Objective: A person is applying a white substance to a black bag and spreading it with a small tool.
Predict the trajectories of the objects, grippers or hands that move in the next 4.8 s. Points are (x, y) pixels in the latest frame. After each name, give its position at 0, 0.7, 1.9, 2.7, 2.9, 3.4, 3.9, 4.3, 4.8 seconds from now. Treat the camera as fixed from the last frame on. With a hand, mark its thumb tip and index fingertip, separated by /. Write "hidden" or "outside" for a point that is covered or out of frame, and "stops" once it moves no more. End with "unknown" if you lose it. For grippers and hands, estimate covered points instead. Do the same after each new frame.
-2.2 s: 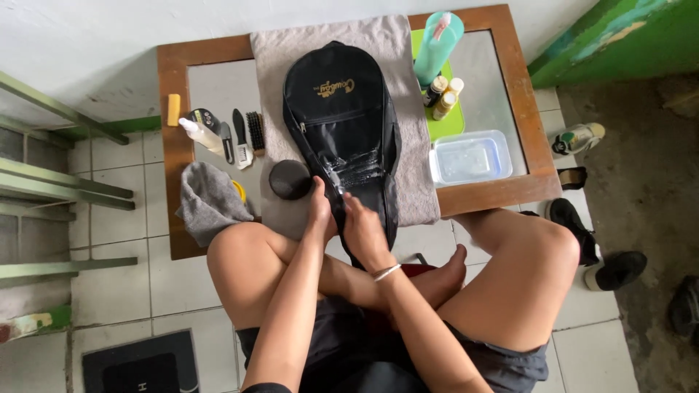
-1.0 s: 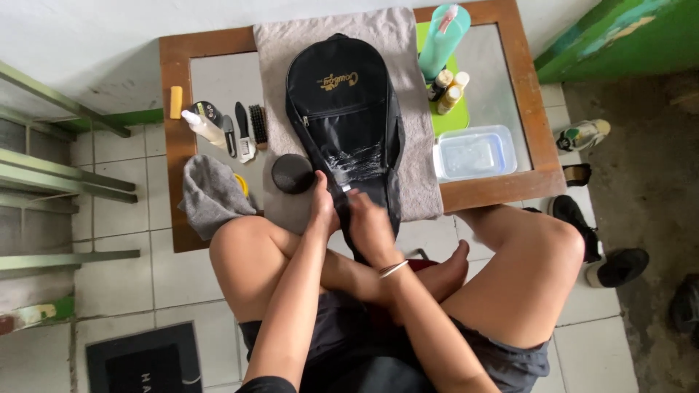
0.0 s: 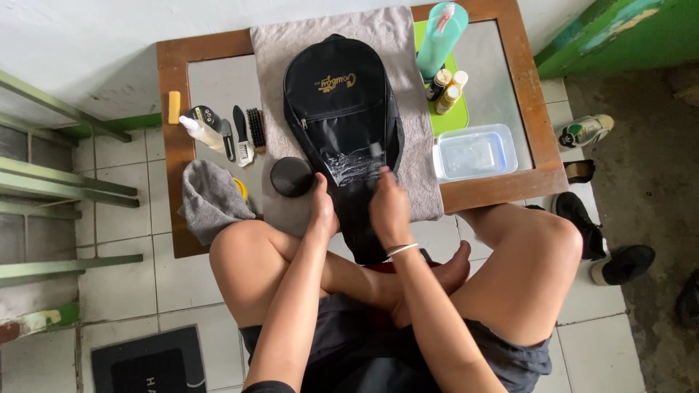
small clear toothbrush: (380, 164) (372, 171) (387, 182) (385, 191) (382, 194) (385, 189) (384, 182) (366, 197) (357, 198)
left hand: (314, 169)/(321, 180) (315, 170)/(325, 179) (325, 159)/(342, 169) (324, 159)/(336, 169) (322, 160)/(335, 170) (324, 156)/(333, 171) (324, 149)/(331, 170) (323, 159)/(330, 178) (319, 156)/(328, 176)
right hand: (382, 185)/(382, 171) (376, 188)/(373, 177) (400, 197)/(391, 188) (395, 202)/(390, 195) (395, 205)/(387, 198) (398, 198)/(389, 191) (396, 193)/(390, 187) (376, 208)/(371, 199) (369, 208)/(363, 203)

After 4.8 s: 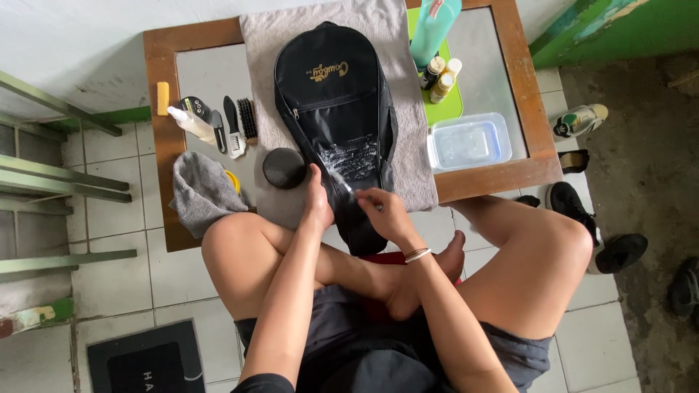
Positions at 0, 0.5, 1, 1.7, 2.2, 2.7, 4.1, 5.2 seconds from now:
small clear toothbrush: (351, 190) (349, 190) (356, 185) (376, 174) (378, 178) (379, 177) (374, 161) (346, 165)
left hand: (310, 147)/(320, 168) (312, 156)/(326, 167) (308, 150)/(320, 162) (316, 147)/(318, 170) (312, 144)/(316, 161) (310, 146)/(316, 167) (314, 152)/(318, 174) (305, 175)/(316, 179)
right hand: (363, 201)/(357, 196) (361, 199)/(354, 194) (366, 196)/(362, 190) (389, 183)/(382, 180) (391, 185)/(386, 184) (393, 188)/(387, 184) (386, 166)/(384, 166) (357, 173)/(354, 173)

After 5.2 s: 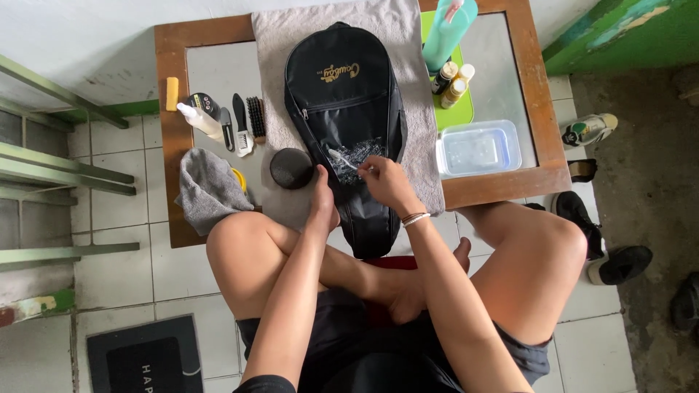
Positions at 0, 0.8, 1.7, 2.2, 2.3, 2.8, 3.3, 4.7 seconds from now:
small clear toothbrush: (353, 166) (347, 164) (349, 165) (351, 165) (349, 167) (363, 163) (371, 160) (397, 156)
left hand: (310, 174)/(321, 178) (317, 164)/(327, 181) (316, 165)/(334, 180) (319, 159)/(320, 178) (317, 161)/(323, 177) (316, 160)/(325, 176) (320, 150)/(326, 172) (320, 148)/(324, 168)
right hand: (363, 174)/(360, 174) (355, 174)/(356, 173) (357, 174)/(357, 174) (361, 175)/(361, 176) (358, 176)/(357, 178) (370, 171)/(372, 174) (381, 166)/(382, 169) (412, 161)/(414, 158)

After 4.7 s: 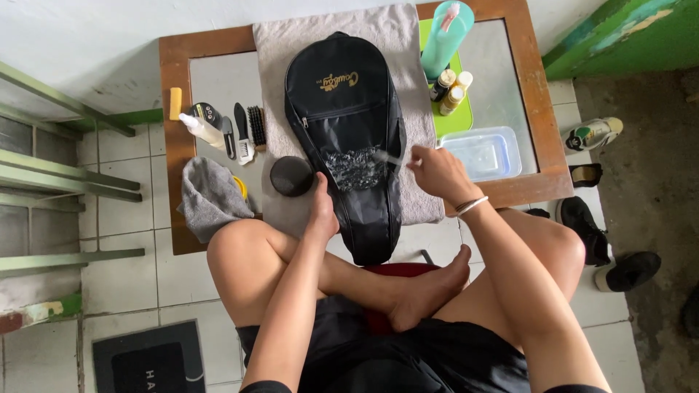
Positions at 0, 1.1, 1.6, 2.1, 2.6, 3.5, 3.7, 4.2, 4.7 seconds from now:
small clear toothbrush: (398, 162) (402, 180) (397, 180) (395, 168) (381, 184) (363, 179) (360, 167) (351, 175) (348, 174)
left hand: (321, 155)/(325, 174) (320, 168)/(320, 181) (317, 164)/(321, 185) (320, 164)/(322, 182) (321, 159)/(323, 177) (321, 163)/(322, 179) stops
right hand: (413, 166)/(415, 163) (415, 183)/(417, 179) (412, 183)/(414, 184) (407, 175)/(412, 175) (396, 189)/(400, 189) (373, 183)/(380, 185) (370, 177)/(375, 180) (362, 178)/(361, 185) (359, 177)/(358, 183)

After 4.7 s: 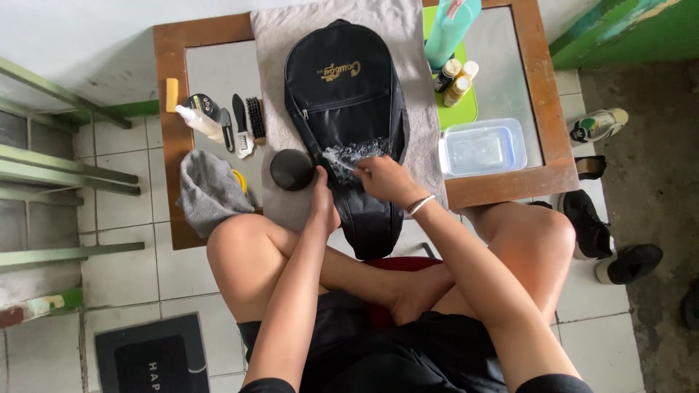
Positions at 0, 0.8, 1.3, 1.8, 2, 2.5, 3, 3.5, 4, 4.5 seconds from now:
small clear toothbrush: (348, 166) (352, 167) (356, 165) (364, 159) (364, 160) (362, 171) (367, 161) (365, 177) (372, 166) (376, 169)
right hand: (360, 170)/(358, 175) (368, 171)/(366, 175) (369, 169)/(367, 174) (377, 164)/(378, 169) (378, 166)/(379, 170) (374, 174)/(373, 178) (379, 165)/(382, 170) (379, 181)/(379, 185) (386, 168)/(384, 174) (390, 171)/(389, 176)

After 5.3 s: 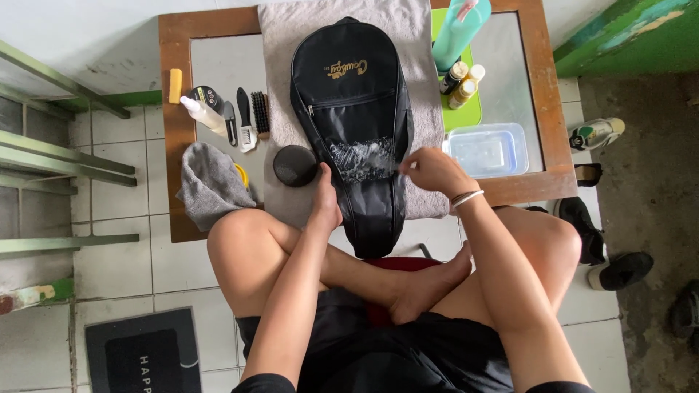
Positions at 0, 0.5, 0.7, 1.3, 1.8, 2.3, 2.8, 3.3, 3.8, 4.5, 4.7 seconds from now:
small clear toothbrush: (393, 166) (402, 162) (398, 170) (403, 155) (404, 154) (386, 159) (366, 177) (487, 145) (466, 172) (474, 175) (474, 175)
left hand: (321, 164)/(321, 175) (322, 161)/(323, 175) (321, 159)/(323, 175) (319, 155)/(324, 177) (321, 152)/(326, 176) (318, 159)/(324, 181) (318, 156)/(322, 177) (322, 154)/(322, 172) (321, 159)/(325, 174) (332, 163)/(329, 174) (354, 179)/(340, 178)
right hand: (412, 170)/(404, 173) (417, 165)/(413, 168) (416, 172)/(411, 175) (417, 163)/(417, 165) (415, 164)/(417, 168) (392, 169)/(397, 177) (375, 184)/(378, 191) (501, 157)/(508, 156) (475, 187)/(477, 172) (303, 167)/(295, 142) (300, 170)/(294, 147)

